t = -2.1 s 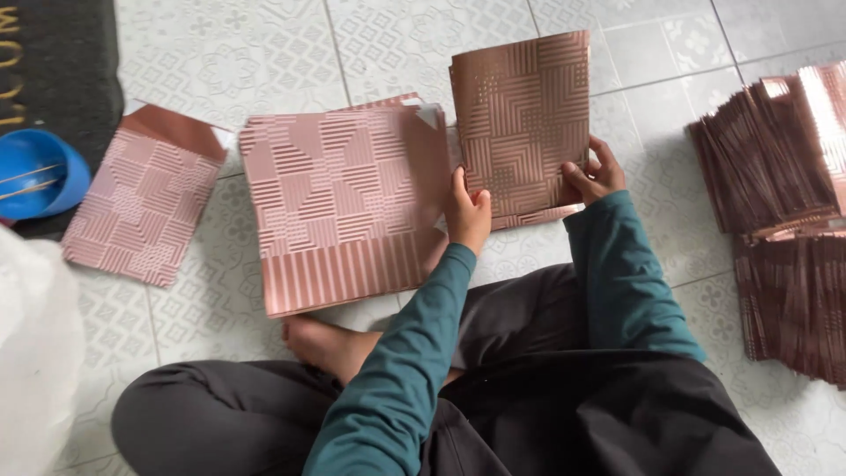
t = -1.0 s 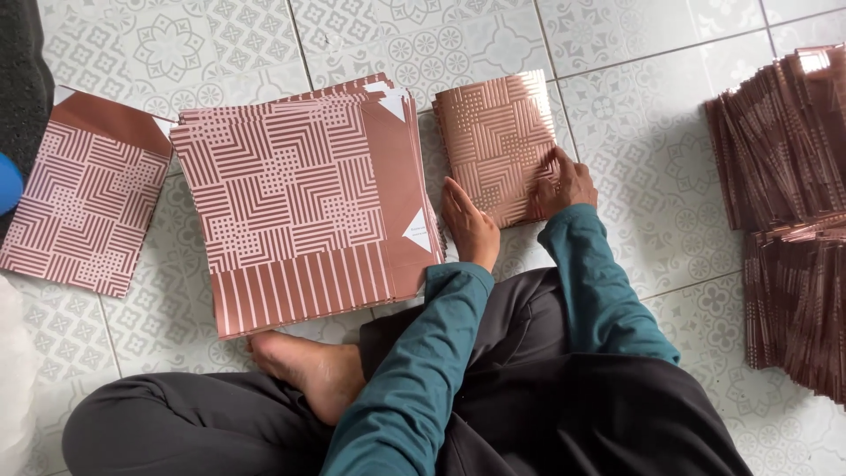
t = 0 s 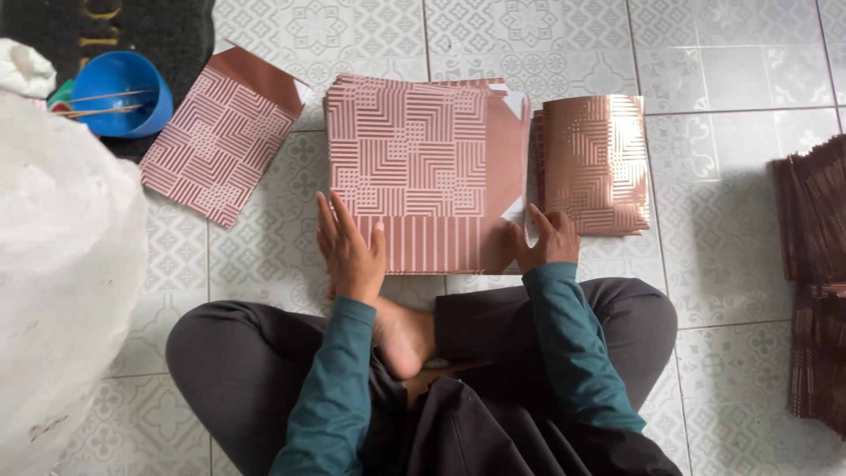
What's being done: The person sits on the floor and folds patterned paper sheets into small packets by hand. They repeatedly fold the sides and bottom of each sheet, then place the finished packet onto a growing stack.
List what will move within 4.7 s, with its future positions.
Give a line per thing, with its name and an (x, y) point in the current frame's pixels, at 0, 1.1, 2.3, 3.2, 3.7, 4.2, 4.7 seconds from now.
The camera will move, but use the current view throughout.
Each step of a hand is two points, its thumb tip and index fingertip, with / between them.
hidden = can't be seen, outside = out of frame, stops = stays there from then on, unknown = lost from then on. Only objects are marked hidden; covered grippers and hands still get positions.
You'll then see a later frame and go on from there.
pink patterned paper sheet: (423, 177) (432, 173) (439, 104) (442, 175) (435, 207) (433, 182) (430, 118)
left hand: (381, 229)/(332, 194) (340, 227)/(323, 202) (342, 155)/(334, 167) (341, 188)/(339, 188) (346, 196)/(354, 196) (326, 158)/(336, 164) (344, 162)/(335, 184)
right hand: (514, 227)/(531, 209) (523, 206)/(518, 195) (524, 139)/(524, 123) (570, 176)/(560, 166) (616, 157)/(562, 156) (578, 150)/(556, 137) (528, 145)/(530, 141)

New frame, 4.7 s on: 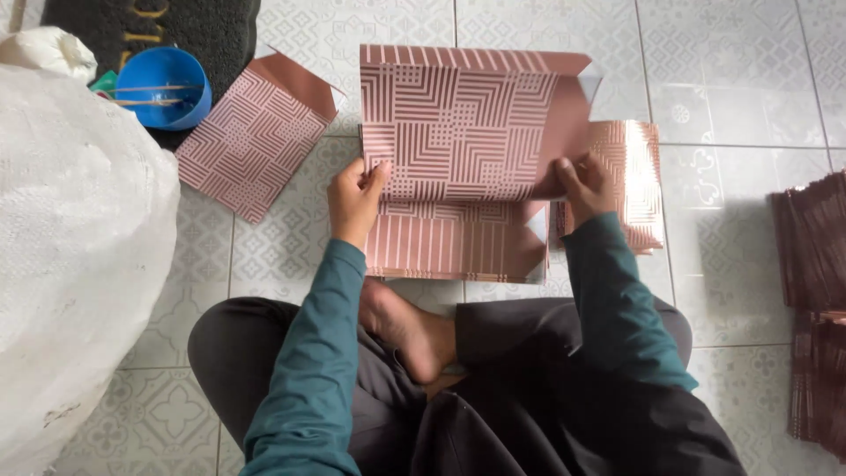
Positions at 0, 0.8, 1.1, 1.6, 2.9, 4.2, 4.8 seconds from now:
pink patterned paper sheet: (469, 130) (466, 147) (466, 148) (463, 150) (466, 150) (459, 217) (449, 210)
left hand: (387, 165)/(375, 186) (443, 194)/(430, 162) (449, 201)/(428, 162) (451, 204)/(425, 163) (378, 207)/(371, 190) (472, 246)/(463, 209) (470, 246)/(460, 213)
right hand: (560, 161)/(561, 157) (518, 203)/(514, 194) (491, 222)/(482, 206) (479, 232)/(469, 211) (541, 232)/(542, 217) (467, 293)/(470, 286) (441, 165)/(441, 135)

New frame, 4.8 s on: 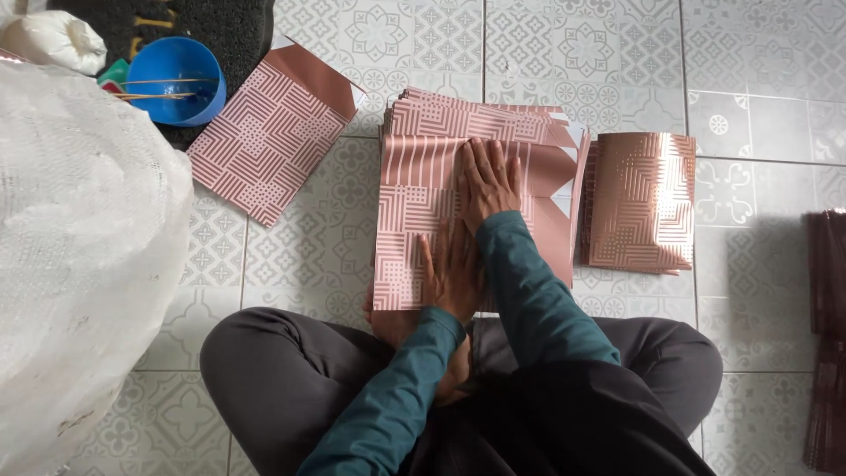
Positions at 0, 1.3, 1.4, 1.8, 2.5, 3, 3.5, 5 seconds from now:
pink patterned paper sheet: (469, 225) (476, 227) (476, 226) (473, 223) (473, 224) (472, 222) (534, 252) (486, 194)
left hand: (490, 264)/(481, 229) (484, 272)/(480, 237) (484, 268)/(479, 235) (487, 265)/(475, 239) (496, 258)/(483, 221) (485, 258)/(482, 224) (445, 237)/(372, 205) (435, 206)/(414, 184)
right hand: (463, 178)/(464, 146) (384, 161)/(376, 139) (381, 161)/(375, 128) (472, 167)/(476, 135) (551, 138)/(577, 111) (493, 143)/(498, 136) (656, 171)/(653, 167) (533, 194)/(559, 175)

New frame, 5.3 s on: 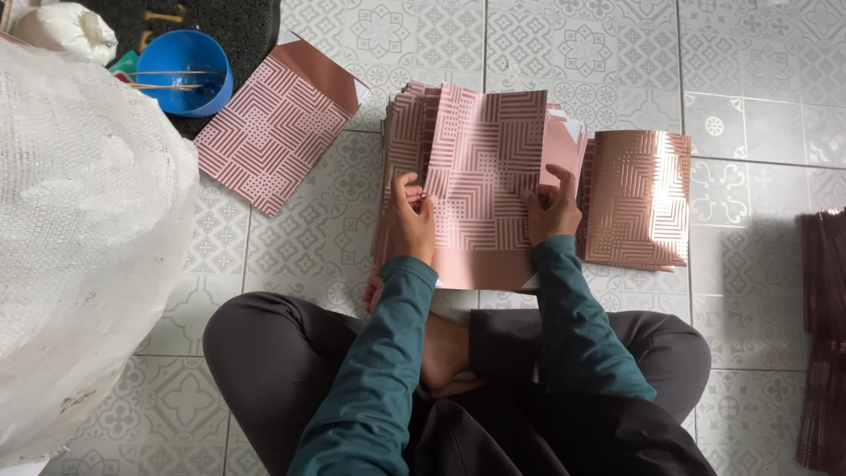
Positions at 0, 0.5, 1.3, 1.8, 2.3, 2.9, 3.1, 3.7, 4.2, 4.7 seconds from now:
left hand: (427, 198)/(412, 177) (429, 199)/(420, 181) (430, 204)/(433, 177) (431, 204)/(437, 182) (436, 205)/(435, 184) (432, 202)/(436, 179) (428, 204)/(433, 179) (435, 235)/(425, 202) (420, 230)/(426, 202) (418, 240)/(432, 208)
right hand: (529, 191)/(550, 167) (532, 191)/(553, 157) (534, 189)/(539, 149) (447, 165)/(439, 131) (445, 166)/(434, 130) (433, 154)/(427, 120) (431, 155)/(424, 122) (427, 155)/(435, 115) (447, 195)/(445, 159) (438, 229)/(438, 193)

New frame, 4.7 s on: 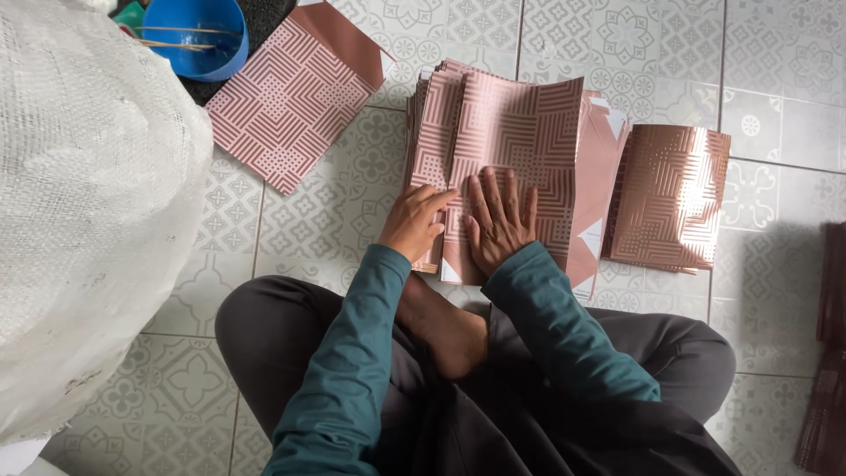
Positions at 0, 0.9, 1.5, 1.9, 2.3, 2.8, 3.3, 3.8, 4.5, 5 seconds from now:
left hand: (441, 227)/(458, 195) (444, 236)/(456, 189) (434, 211)/(458, 185) (441, 213)/(452, 197) (441, 213)/(457, 195) (489, 190)/(465, 189) (499, 190)/(492, 151) (495, 191)/(491, 150) (499, 194)/(492, 156) (524, 214)/(541, 185)
right hand: (467, 219)/(469, 180) (476, 185)/(476, 139) (473, 109)/(487, 77) (471, 147)/(479, 111) (463, 110)/(462, 74) (499, 183)/(489, 139) (505, 171)/(525, 136) (522, 115)/(543, 81) (521, 257)/(531, 227) (530, 311)/(524, 283)

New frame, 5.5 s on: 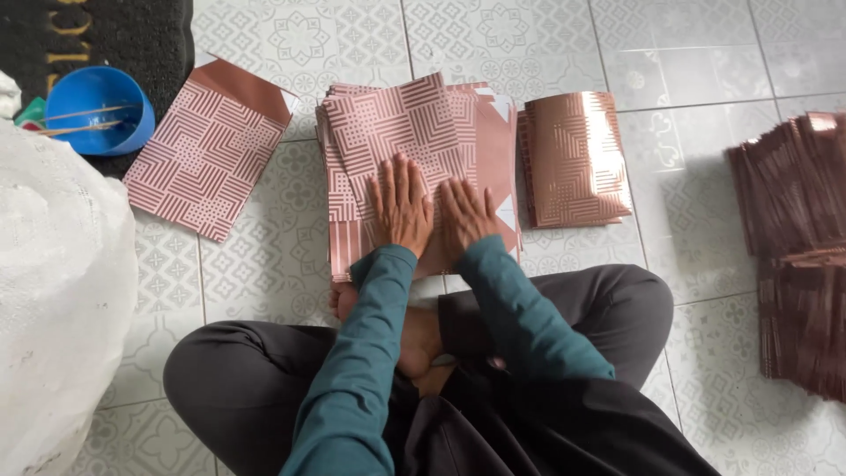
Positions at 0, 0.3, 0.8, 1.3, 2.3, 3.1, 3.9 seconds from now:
pink patterned paper sheet: (407, 177) (399, 179) (407, 174) (412, 176) (390, 188) (467, 139) (437, 151)
left hand: (425, 195)/(415, 161) (429, 197)/(416, 166) (425, 193)/(416, 160) (425, 192)/(423, 168) (293, 190)/(288, 155) (426, 204)/(420, 191) (430, 240)/(443, 182)
right hand: (445, 217)/(443, 185) (428, 160)/(423, 123) (443, 196)/(436, 164) (485, 224)/(470, 224) (474, 201)/(457, 193) (464, 205)/(458, 178) (461, 248)/(450, 195)

